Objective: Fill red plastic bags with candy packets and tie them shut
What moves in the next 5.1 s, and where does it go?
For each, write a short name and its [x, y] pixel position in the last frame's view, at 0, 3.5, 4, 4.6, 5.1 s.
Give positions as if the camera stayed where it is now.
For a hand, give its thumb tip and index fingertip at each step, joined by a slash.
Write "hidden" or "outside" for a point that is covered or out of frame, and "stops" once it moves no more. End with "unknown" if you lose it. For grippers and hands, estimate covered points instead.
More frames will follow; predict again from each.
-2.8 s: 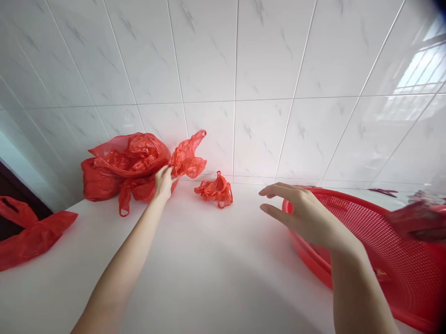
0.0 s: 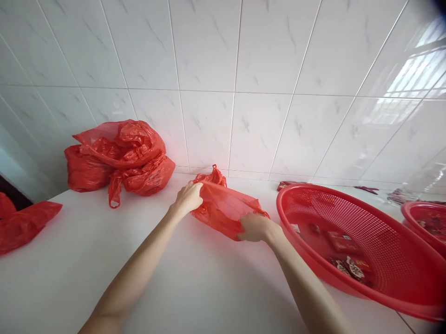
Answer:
red plastic bag: [224, 210] [240, 224] stops
handful of red candy packets: [346, 257] [346, 257] [324, 241] [304, 228] [303, 228]
left hand: [196, 199]/[203, 189] [231, 249]/[233, 227] [230, 247]/[232, 227] [228, 246]/[231, 229] [229, 246]/[231, 231]
right hand: [243, 239]/[249, 239] [333, 268]/[319, 233] unknown

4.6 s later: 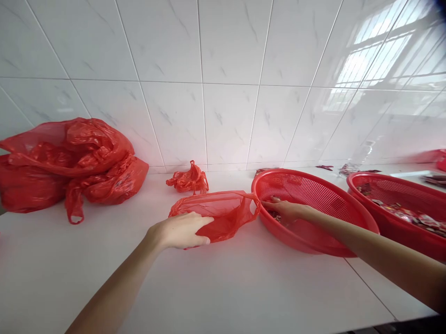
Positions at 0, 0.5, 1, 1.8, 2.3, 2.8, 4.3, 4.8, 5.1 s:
red plastic bag: [219, 216] [219, 216] [219, 216] [217, 216] [218, 216] [217, 216] [206, 213] [209, 225] [211, 236]
handful of red candy packets: [275, 209] [274, 210] [272, 209] [276, 209] [274, 210] [271, 208] [216, 208] [222, 211] [220, 206]
left hand: [209, 239]/[212, 222] [209, 239]/[212, 224] [209, 238]/[210, 229] [206, 237]/[208, 220] [206, 238]/[209, 218] [205, 237]/[208, 218] [196, 239]/[196, 228] unknown
right hand: [281, 230]/[260, 203] [278, 227]/[262, 209] [270, 221]/[262, 206] [275, 216]/[268, 207] [273, 218]/[267, 213] [272, 216]/[270, 213] [207, 205]/[219, 204] [212, 196]/[220, 199] [208, 191]/[211, 200]

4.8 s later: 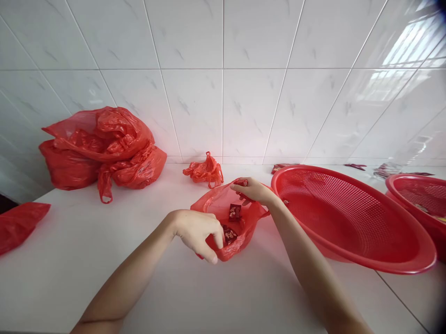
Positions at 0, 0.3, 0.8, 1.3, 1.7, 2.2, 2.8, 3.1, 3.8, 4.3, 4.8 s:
red plastic bag: [225, 216] [228, 227] [228, 227] [228, 227] [228, 227] [228, 227] [228, 227] [228, 227] [228, 227] [223, 223] [222, 211]
handful of red candy packets: [237, 204] [236, 199] [232, 196] [229, 191] [227, 189] [227, 192] [226, 198] [227, 201] [227, 210] [222, 228] [222, 228]
right hand: [228, 188]/[236, 192] [225, 182]/[227, 191] [224, 184]/[225, 191] [231, 205]/[225, 187] [235, 190]/[235, 181] [232, 193]/[235, 187] [235, 198]/[235, 192] [236, 199]/[235, 194] [234, 207]/[231, 202] [238, 217]/[231, 200] [251, 205]/[241, 183]

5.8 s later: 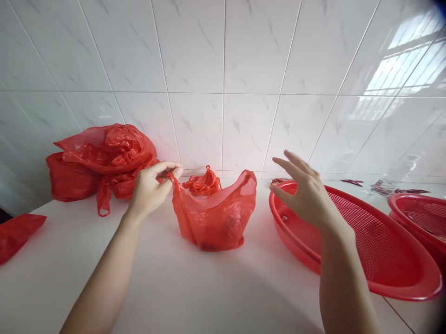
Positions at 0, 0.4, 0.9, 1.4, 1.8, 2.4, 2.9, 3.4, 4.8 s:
red plastic bag: [215, 216] [213, 221] [210, 227] [208, 228] [221, 235] [216, 233] [216, 233] [220, 234] [235, 232]
left hand: [181, 171]/[183, 169] [189, 177]/[188, 172] [217, 190]/[217, 177] [209, 181]/[209, 173] [187, 190]/[189, 183] [212, 181]/[222, 181] [215, 183]/[223, 174] [221, 186]/[223, 187] [230, 188]/[240, 195]
right hand: [271, 186]/[271, 161] [227, 198]/[237, 181] [224, 194]/[225, 205] [228, 185]/[224, 196] [253, 172]/[256, 185] [223, 195]/[224, 202] [215, 200]/[230, 214] [228, 184]/[223, 191] [237, 188]/[246, 200]

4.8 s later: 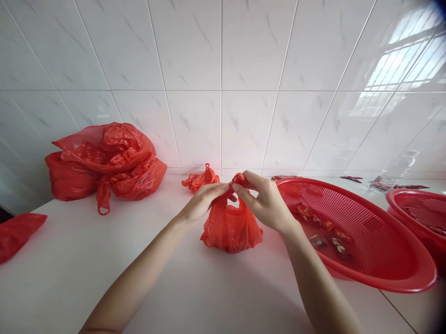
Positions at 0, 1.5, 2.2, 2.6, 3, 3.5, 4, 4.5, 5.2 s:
red plastic bag: [231, 227] [213, 207] [232, 222] [214, 215] [219, 224] [226, 224] [230, 220] [230, 222] [233, 226]
left hand: [228, 185]/[238, 192] [192, 166]/[192, 169] [231, 190]/[223, 188] [214, 177]/[207, 174] [215, 178]/[210, 174] [220, 183]/[219, 172] [232, 199]/[233, 200] [232, 194]/[232, 197] [216, 179]/[205, 165]
right hand: [234, 184]/[244, 196] [241, 186]/[237, 195] [227, 198]/[224, 180] [217, 214]/[216, 211] [218, 211]/[213, 209] [223, 196]/[227, 207] [230, 186]/[222, 181] [231, 185]/[219, 185] [223, 198]/[230, 204]

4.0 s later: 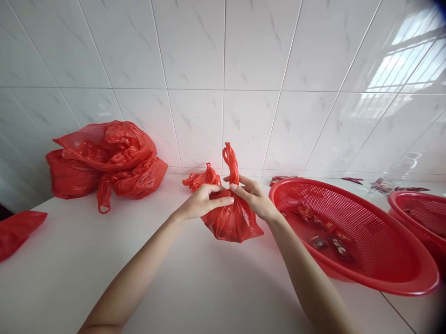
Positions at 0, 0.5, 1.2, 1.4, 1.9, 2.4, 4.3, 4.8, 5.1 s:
red plastic bag: [232, 220] [232, 222] [235, 226] [228, 224] [228, 224] [224, 225] hidden hidden hidden
left hand: [234, 200]/[235, 200] [234, 194]/[234, 197] [218, 179]/[207, 164] [208, 174]/[205, 166] [203, 173]/[200, 185] [218, 185]/[220, 166] unknown
right hand: [232, 186]/[224, 181] [233, 185]/[221, 185] [225, 198]/[232, 204] [226, 197]/[231, 204] [227, 197]/[230, 204] [228, 195]/[231, 205] [273, 167]/[268, 166] [280, 167]/[275, 168] [275, 171]/[271, 171]

